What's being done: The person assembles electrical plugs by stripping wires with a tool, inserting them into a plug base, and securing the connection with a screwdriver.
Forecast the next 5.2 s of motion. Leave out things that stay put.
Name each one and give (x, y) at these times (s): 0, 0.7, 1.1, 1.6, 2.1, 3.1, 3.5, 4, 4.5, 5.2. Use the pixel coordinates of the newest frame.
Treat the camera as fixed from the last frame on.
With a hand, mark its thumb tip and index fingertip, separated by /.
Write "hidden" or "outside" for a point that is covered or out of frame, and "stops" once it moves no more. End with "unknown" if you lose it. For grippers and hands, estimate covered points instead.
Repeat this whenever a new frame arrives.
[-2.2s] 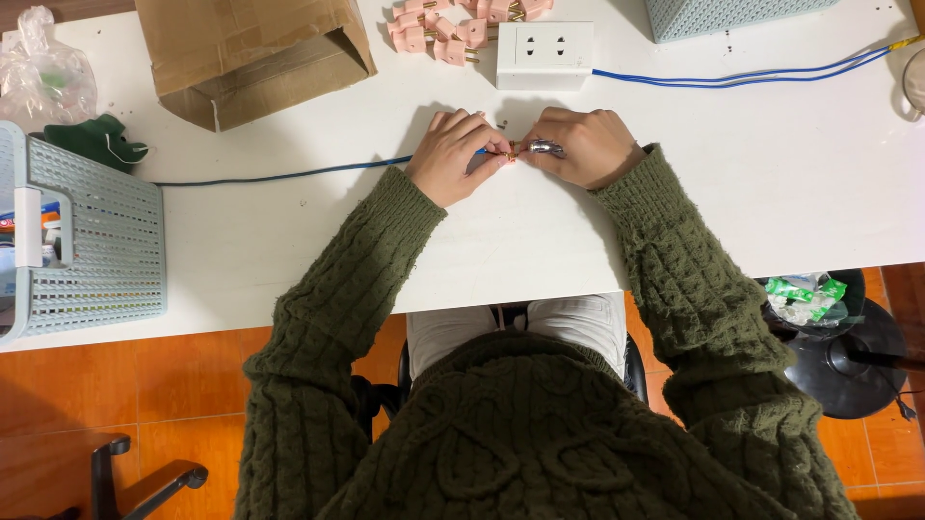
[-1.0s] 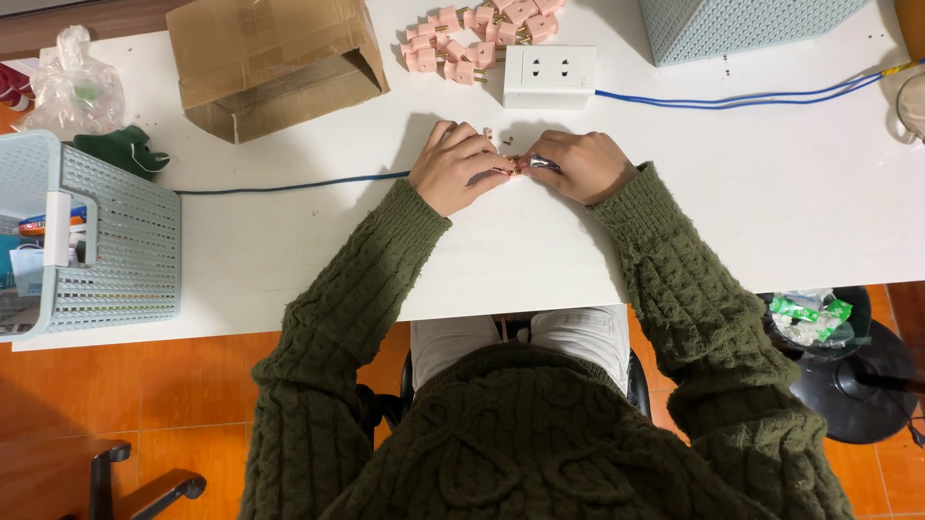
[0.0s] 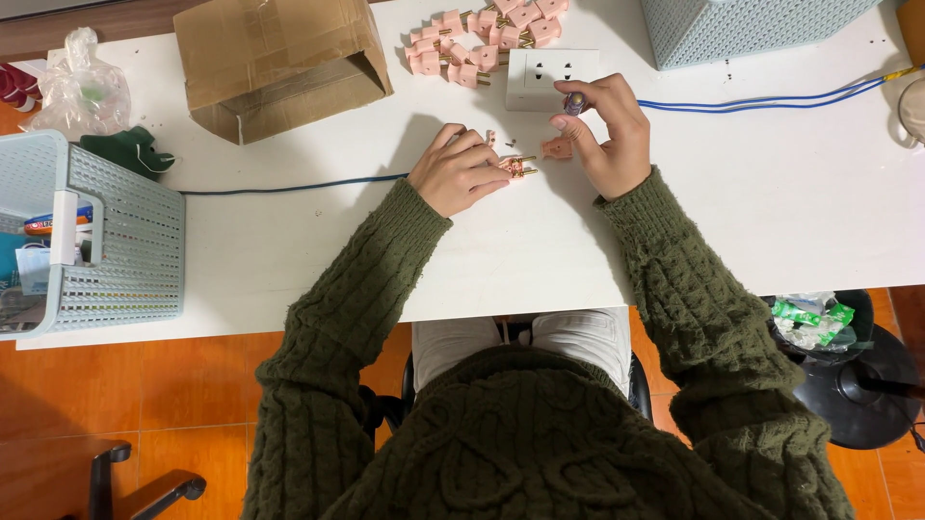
clear-handled screwdriver: (572, 108) (568, 112) (561, 115) (552, 123) (549, 128) stops
right hand: (557, 114)/(560, 88) (553, 115)/(556, 89) (551, 117)/(553, 87) (545, 125)/(546, 91) (541, 129)/(541, 97) stops

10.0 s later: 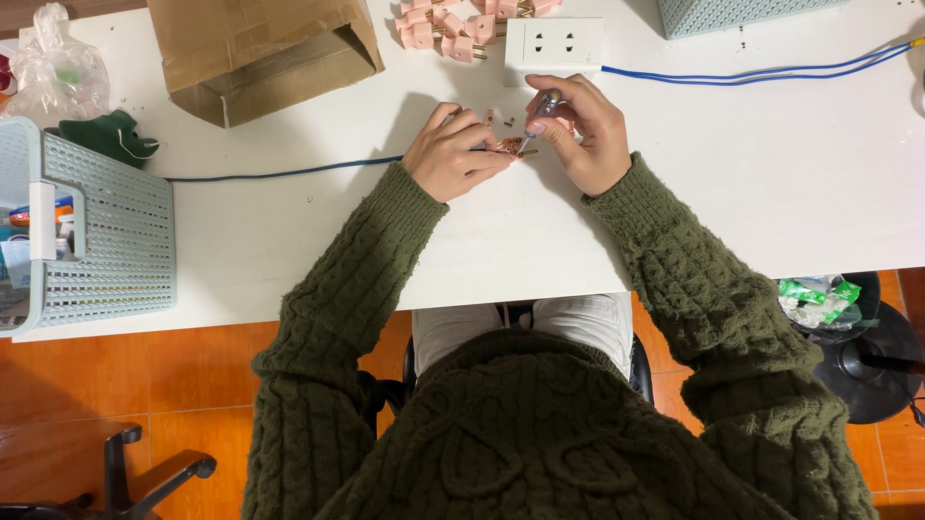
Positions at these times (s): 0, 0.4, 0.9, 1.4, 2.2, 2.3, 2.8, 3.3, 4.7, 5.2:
clear-handled screwdriver: (541, 116) (541, 114) (507, 119) (514, 121) stops
right hand: (532, 118)/(531, 82) (529, 119)/(536, 94) (499, 129)/(487, 90) (504, 127)/(497, 95) (519, 125)/(503, 93) (510, 130)/(506, 96) (509, 130)/(508, 93) (514, 127)/(507, 94) (509, 130)/(500, 100) (509, 130)/(499, 96)

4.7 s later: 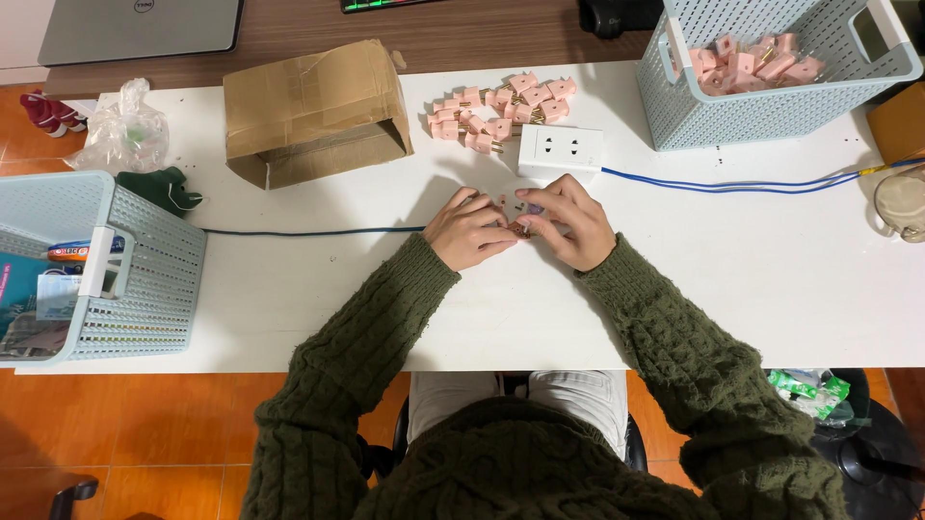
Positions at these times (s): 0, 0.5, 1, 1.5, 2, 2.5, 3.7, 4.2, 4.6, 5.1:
clear-handled screwdriver: (532, 212) (532, 210) (534, 206) (534, 210) (534, 207) (535, 206) (563, 186) stops
small pink cord clamp: (502, 199) (502, 199) (502, 199) (502, 199) (502, 199) (502, 199) (502, 199) (505, 209) (506, 227) (508, 228)
left hand: (516, 238)/(512, 239) (515, 236)/(506, 239) (516, 235)/(507, 240) (516, 234)/(509, 239) (515, 235)/(507, 239) (515, 234)/(507, 239) (486, 220)/(488, 194) (501, 223)/(503, 206) (521, 241)/(521, 227) (521, 243)/(522, 227)
right hand: (525, 215)/(520, 190) (525, 215)/(520, 187) (530, 210)/(524, 185) (526, 213)/(524, 189) (528, 213)/(521, 185) (536, 209)/(527, 183) (563, 183)/(574, 155) (560, 184)/(570, 155) stops

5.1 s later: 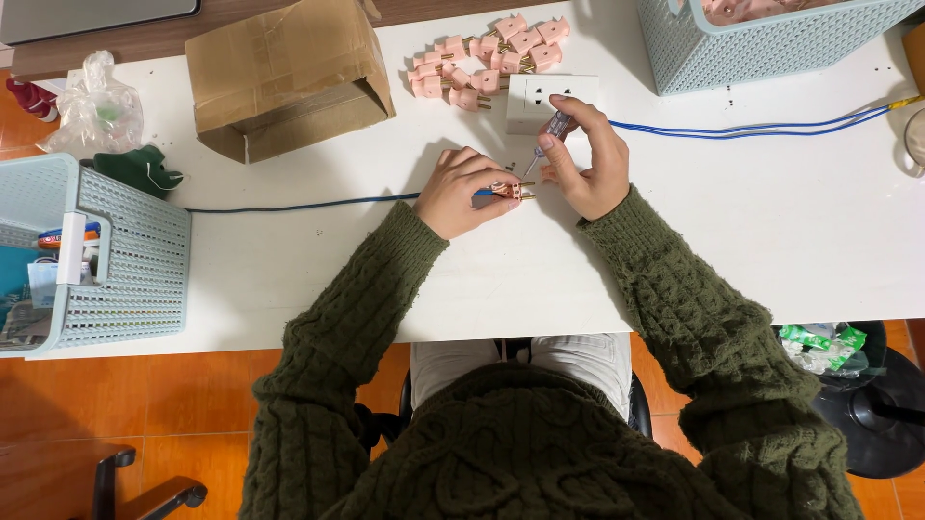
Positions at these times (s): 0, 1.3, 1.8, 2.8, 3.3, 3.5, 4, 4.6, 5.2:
clear-handled screwdriver: (551, 134) (534, 158) (536, 157) (529, 160) (528, 160) (528, 156) (523, 162) (525, 168) (527, 170)
blue cable: (340, 202) (347, 202) (339, 203) (331, 206) (327, 207) (324, 207) (320, 207) (327, 208) (338, 211)
right hand: (547, 136)/(556, 103) (535, 159)/(530, 130) (541, 158)/(535, 130) (524, 165)/(524, 135) (518, 164)/(511, 134) (523, 164)/(520, 129) (514, 169)/(510, 139) (515, 171)/(516, 147) (523, 171)/(517, 147)

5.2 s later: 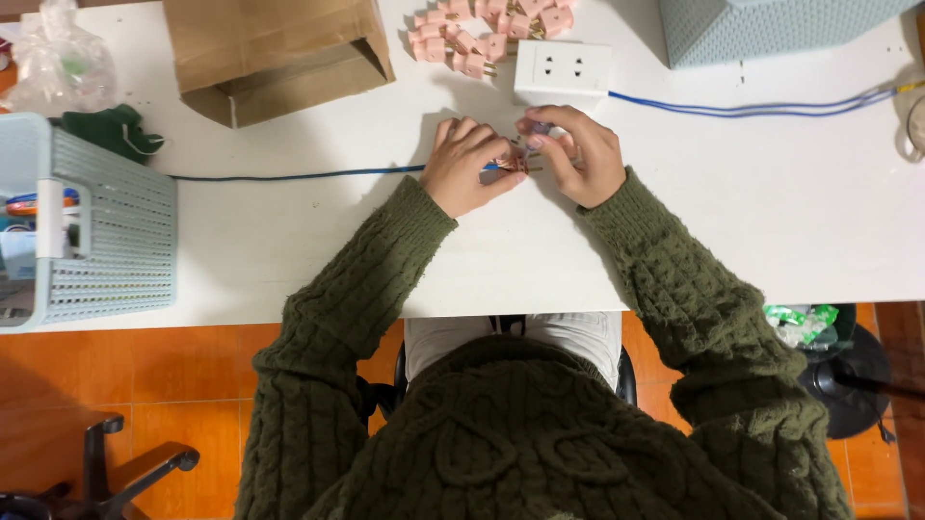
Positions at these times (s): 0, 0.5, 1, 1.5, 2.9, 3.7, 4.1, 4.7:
clear-handled screwdriver: (536, 134) (606, 117) (601, 129) (575, 160) (543, 179) (527, 182) stops
pink plug base with brass pins: (513, 163) (502, 182) stops
pink plug cover: (546, 159) (546, 159) (546, 159) (540, 171) (513, 175) (494, 181) stops
blue cable: (334, 173) (296, 201) (296, 201) (296, 201) (328, 192) (311, 192) stops
left hand: (522, 179)/(502, 163) (441, 127)/(412, 137) (359, 110)/(340, 94) (467, 163)/(463, 135) (500, 203)/(505, 139) (497, 197)/(513, 146) stops
right hand: (531, 136)/(527, 108) (590, 108)/(585, 82) (588, 121)/(577, 116) (548, 178)/(556, 151) (517, 193)/(519, 165) (508, 200)/(506, 171) stops

